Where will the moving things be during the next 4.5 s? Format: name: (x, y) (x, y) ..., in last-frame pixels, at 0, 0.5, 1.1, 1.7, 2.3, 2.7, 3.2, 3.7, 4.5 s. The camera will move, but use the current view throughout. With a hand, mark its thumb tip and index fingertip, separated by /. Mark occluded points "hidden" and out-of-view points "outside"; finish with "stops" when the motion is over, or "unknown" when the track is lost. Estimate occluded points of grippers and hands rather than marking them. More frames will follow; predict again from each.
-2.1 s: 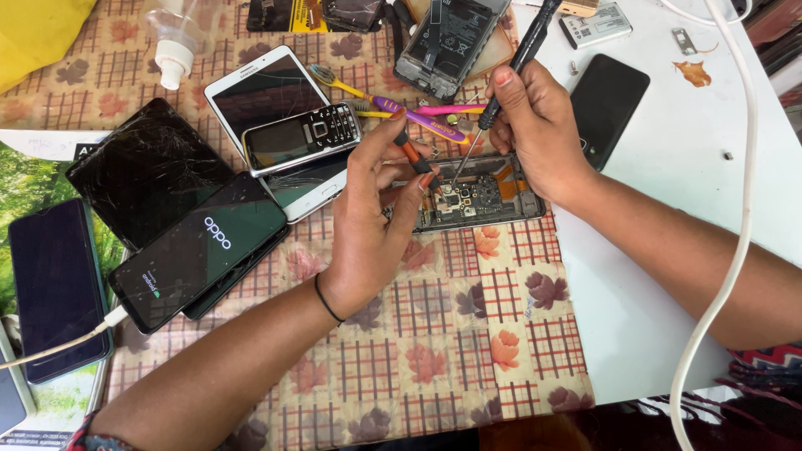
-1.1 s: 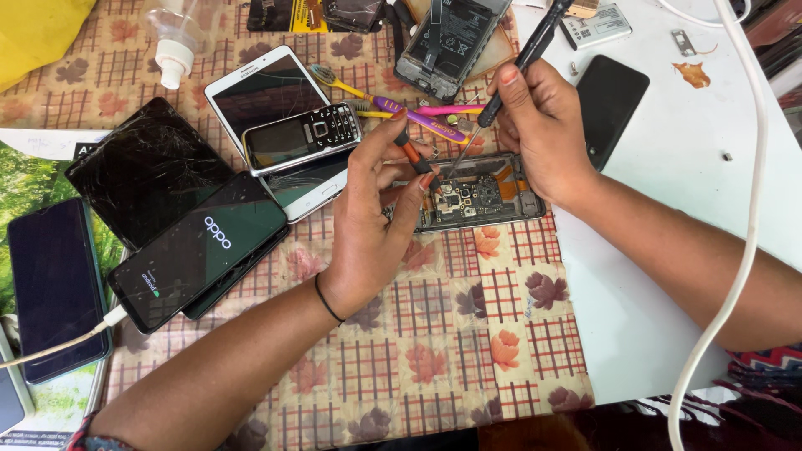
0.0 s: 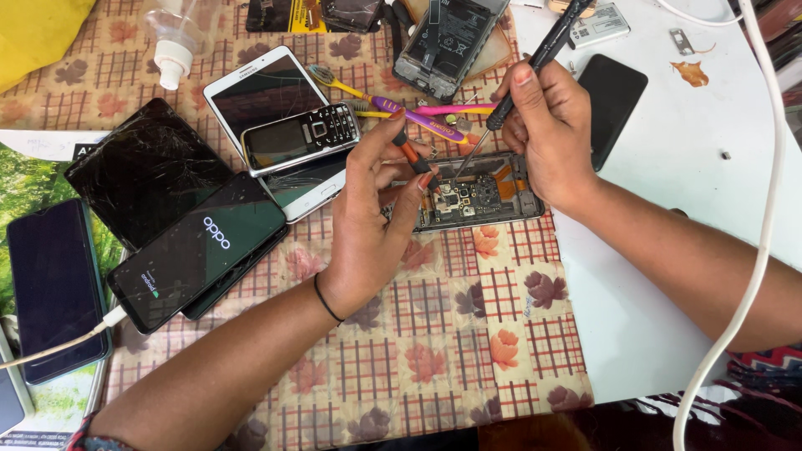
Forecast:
black soldering iron with white cord: (526, 75) (522, 77) (519, 77) (521, 77) (537, 64) (577, 43) (613, 103) (604, 134) (597, 148)
right hand: (527, 71)/(512, 103) (521, 74)/(509, 105) (520, 74)/(506, 103) (522, 72)/(506, 102) (536, 64)/(518, 85) (562, 43)/(555, 47) (607, 101)/(595, 112) (607, 133)/(594, 140) (597, 148)/(587, 157)

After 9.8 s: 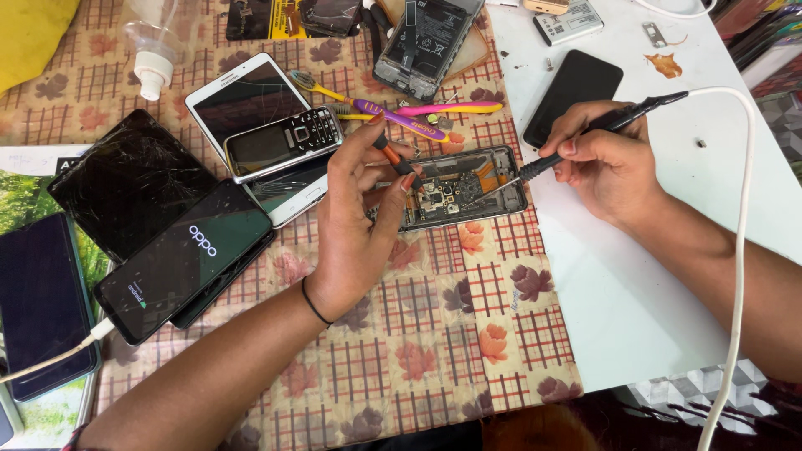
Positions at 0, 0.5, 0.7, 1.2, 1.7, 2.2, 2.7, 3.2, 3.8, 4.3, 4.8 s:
orange and black precision screwdriver: (395, 158) (394, 159) (395, 159) (394, 158) (395, 158) (396, 159) (396, 157) (394, 159) (412, 175) stops
left hand: (402, 186)/(373, 123) (403, 186)/(374, 123) (403, 185)/(374, 124) (403, 186)/(374, 124) (404, 186)/(375, 124) (404, 186)/(376, 125) (404, 186)/(376, 125) (403, 185)/(372, 125) (417, 199)/(390, 142) (419, 198)/(397, 139) (420, 198)/(399, 140)
right hand: (577, 147)/(559, 152) (581, 146)/(570, 153) (582, 142)/(571, 154) (576, 145)/(565, 148) (575, 146)/(562, 150) (576, 143)/(564, 149) (578, 141)/(565, 146) (579, 139)/(565, 146) (584, 137)/(569, 146) (592, 140)/(582, 153) (594, 140)/(585, 153)

